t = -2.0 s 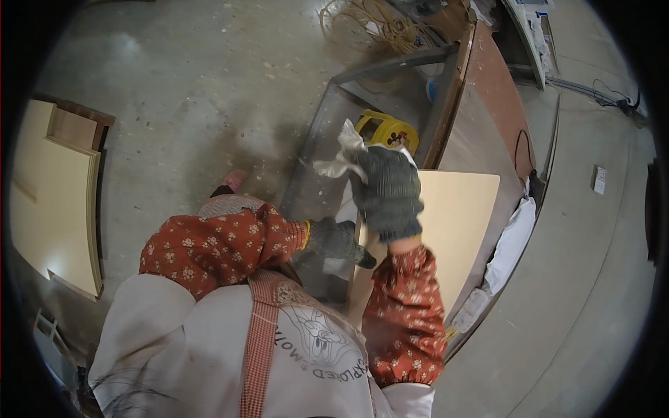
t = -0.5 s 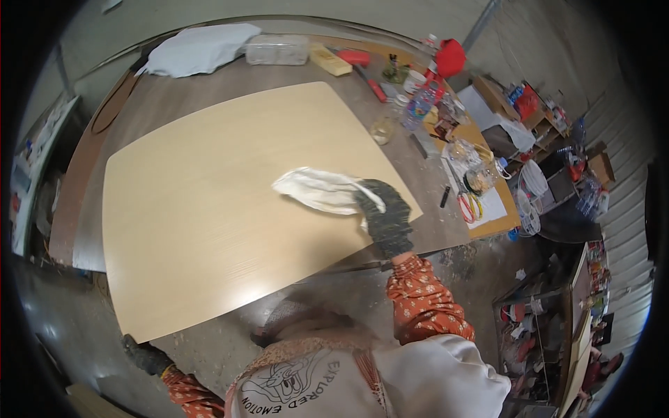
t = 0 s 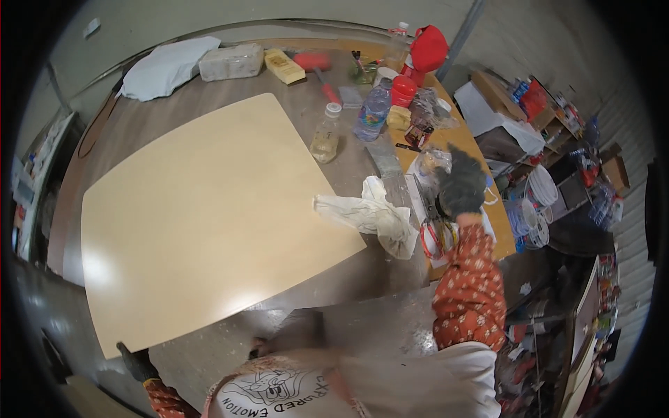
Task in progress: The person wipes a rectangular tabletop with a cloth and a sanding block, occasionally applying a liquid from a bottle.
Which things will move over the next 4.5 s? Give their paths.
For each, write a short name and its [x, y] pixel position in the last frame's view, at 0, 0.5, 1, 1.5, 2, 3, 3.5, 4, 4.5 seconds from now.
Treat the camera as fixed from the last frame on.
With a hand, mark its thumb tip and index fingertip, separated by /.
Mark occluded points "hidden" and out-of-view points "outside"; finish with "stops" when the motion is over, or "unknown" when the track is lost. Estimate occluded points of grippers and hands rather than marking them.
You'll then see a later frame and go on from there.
yellow sanding block: hidden hidden [344, 111] [127, 317] [114, 285] [204, 197] [328, 129] [399, 102] [408, 114]
left hand: [117, 343]/[122, 336] [129, 341]/[144, 337] [134, 326]/[159, 329] [181, 361]/[182, 365] [202, 361]/[207, 362] [160, 312]/[156, 307] [151, 255]/[154, 253] [138, 263]/[143, 255] [141, 302]/[135, 299]
right hand: [439, 168]/[452, 142] [424, 166]/[425, 151] [338, 148]/[335, 125] [144, 313]/[122, 315] [123, 297]/[116, 292] [213, 203]/[210, 177] [392, 119]/[394, 108] [405, 110]/[406, 98] [410, 114]/[424, 102]

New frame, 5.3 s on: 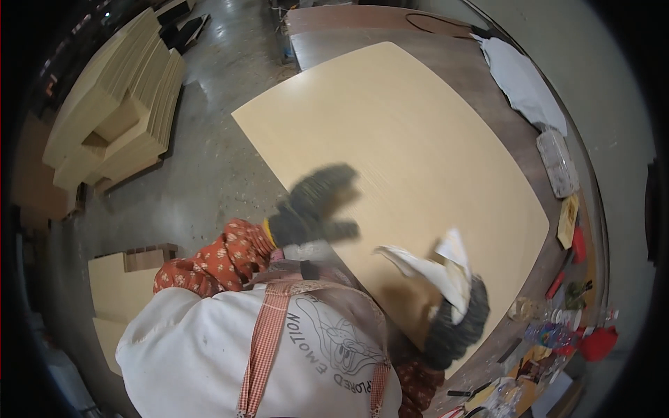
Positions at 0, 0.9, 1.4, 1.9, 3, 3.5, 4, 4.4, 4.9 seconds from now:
stained white wiping cloth: [444, 272] [401, 150] [312, 103] [322, 101] [262, 113] [257, 117] [256, 97] [275, 156] [296, 149]
left hand: [349, 229]/[355, 181] [329, 181]/[333, 168] [326, 179]/[330, 169] [334, 189]/[336, 183] [345, 193]/[345, 194] [329, 177]/[334, 197] [338, 185]/[339, 193] [277, 168]/[265, 153] [293, 156]/[286, 148]
right hand: [457, 290]/[477, 280] [396, 159]/[419, 132] [305, 120]/[306, 106] [317, 98]/[318, 92] [255, 117]/[255, 107] [255, 121]/[248, 113] [265, 104]/[251, 92] [270, 172]/[255, 139] [321, 186]/[301, 153]

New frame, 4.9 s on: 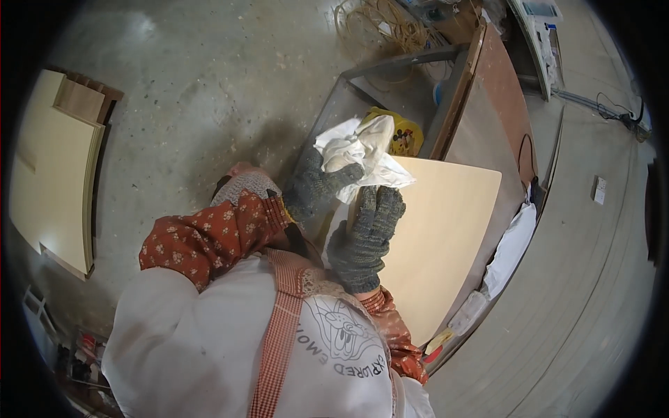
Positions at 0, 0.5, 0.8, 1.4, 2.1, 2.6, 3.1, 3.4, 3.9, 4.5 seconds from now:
stained white wiping cloth: [361, 155] [354, 113] [378, 133] [318, 82] [439, 239] [435, 307] [430, 212] [442, 195] [412, 127] [416, 118]
small clear bottle with white cap: hidden hidden hidden hidden [425, 352] [425, 352] [425, 352] [448, 353] [532, 264] [523, 208]
left hand: [358, 172]/[353, 142] [349, 123]/[364, 111] [366, 162]/[373, 144] [285, 115]/[295, 90] [437, 226]/[453, 212] [439, 314]/[442, 291] [447, 202]/[442, 193] [450, 182]/[458, 183] [407, 107]/[415, 121] [424, 93]/[429, 93]
right hand: [349, 223]/[370, 185] [361, 229]/[376, 188] [358, 228]/[372, 188] [353, 213]/[385, 186] [431, 254]/[449, 242] [426, 318]/[433, 305] [413, 325]/[420, 332] [429, 332]/[435, 344] [484, 237]/[513, 229] [481, 207]/[498, 182]

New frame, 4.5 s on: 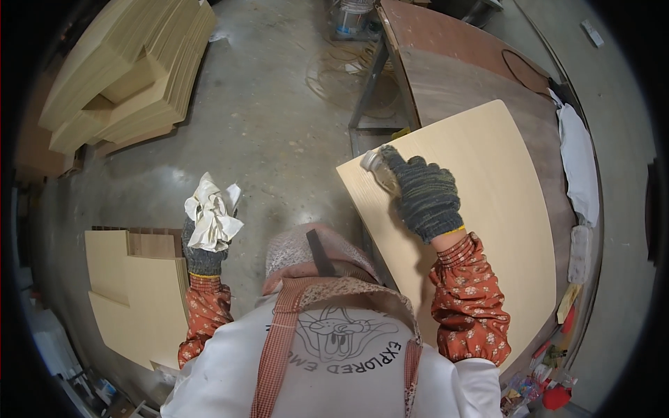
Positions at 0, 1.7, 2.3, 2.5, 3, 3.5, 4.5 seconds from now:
stained white wiping cloth: [213, 213] [395, 158] [367, 156] [388, 149] [324, 185] [522, 145] [306, 209]
small clear bottle with white cap: [384, 172] [557, 209] [546, 221] [553, 218] [573, 241] [561, 413] [553, 417]
left hand: [195, 200]/[207, 189] [376, 175]/[403, 151] [342, 169]/[378, 155] [369, 160]/[403, 140] [304, 210]/[334, 191] [513, 148]/[530, 138] [289, 216]/[309, 177]
right hand: [402, 195]/[393, 149] [480, 211]/[530, 208] [476, 215]/[518, 214] [481, 216]/[520, 212] [498, 230]/[538, 233] [530, 391]/[546, 409] [529, 399]/[549, 404]

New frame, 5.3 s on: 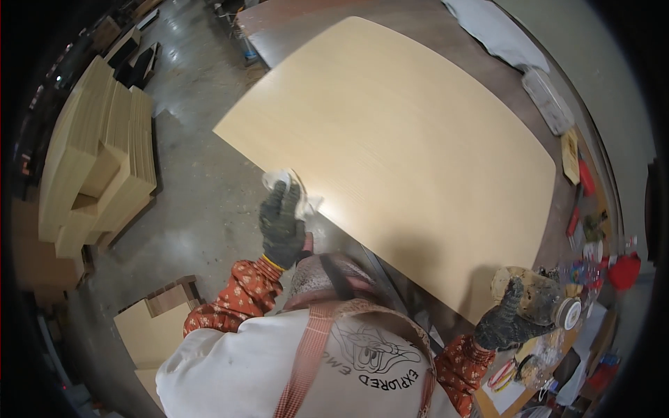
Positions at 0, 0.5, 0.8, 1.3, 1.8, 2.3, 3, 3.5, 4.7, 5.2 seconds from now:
light wooden tabletop panel: [397, 152] [397, 152] [397, 152] [397, 152] [397, 152] [397, 152] [487, 131] [497, 122] [484, 196] [497, 208]
stained white wiping cloth: [292, 192] [402, 260] [477, 320] [443, 279] [382, 217] [461, 152] [455, 118] [463, 136] [466, 358] [526, 323]
small clear bottle with white cap: [533, 298] [499, 376] [486, 380] [545, 270] hidden hidden hidden hidden hidden [604, 260]
left hand: [294, 217]/[294, 185] [410, 289]/[436, 271] [472, 344]/[482, 338] [452, 277]/[441, 264] [392, 211]/[384, 194] [423, 187]/[428, 170] [414, 126]/[408, 136] [438, 127]/[436, 140] [414, 279]/[421, 274] [467, 353]/[458, 353]
right hand: [524, 284]/[554, 290] [513, 364]/[529, 384] [505, 377]/[521, 392] [542, 261]/[566, 262] [516, 200]/[538, 182] [467, 150]/[481, 125] [451, 119]/[448, 97] [460, 152]/[463, 130] [479, 333]/[485, 323] [527, 316]/[533, 308]

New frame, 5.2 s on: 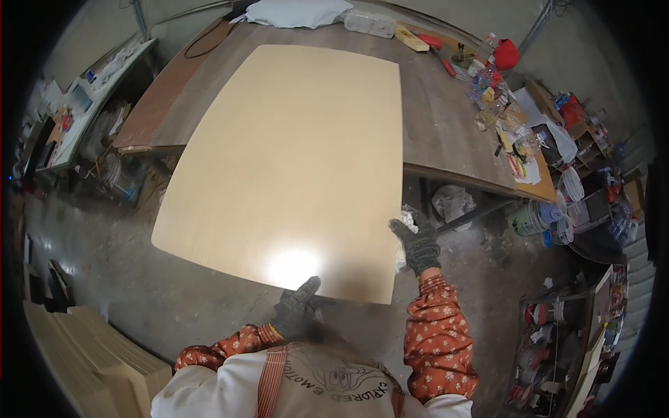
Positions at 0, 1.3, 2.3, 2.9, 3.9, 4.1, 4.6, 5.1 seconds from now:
light wooden tabletop panel: [298, 162] [327, 149] stops
stained white wiping cloth: [403, 232] [447, 131] stops
yellow sanding block: [505, 140] [505, 141] [471, 177] [413, 202] [299, 256] [294, 254] [258, 276] [343, 238]
left hand: [321, 287]/[327, 292] [426, 187]/[429, 191] [211, 249]/[213, 241] [262, 167]/[260, 146] [265, 166]/[260, 146] [269, 164]/[262, 143] stops
right hand: [392, 226]/[405, 215] [500, 147]/[507, 139] [470, 191]/[474, 178] [405, 205]/[419, 194] [285, 267]/[289, 244] [292, 256]/[288, 239] [260, 281]/[259, 261] [337, 245]/[340, 224]

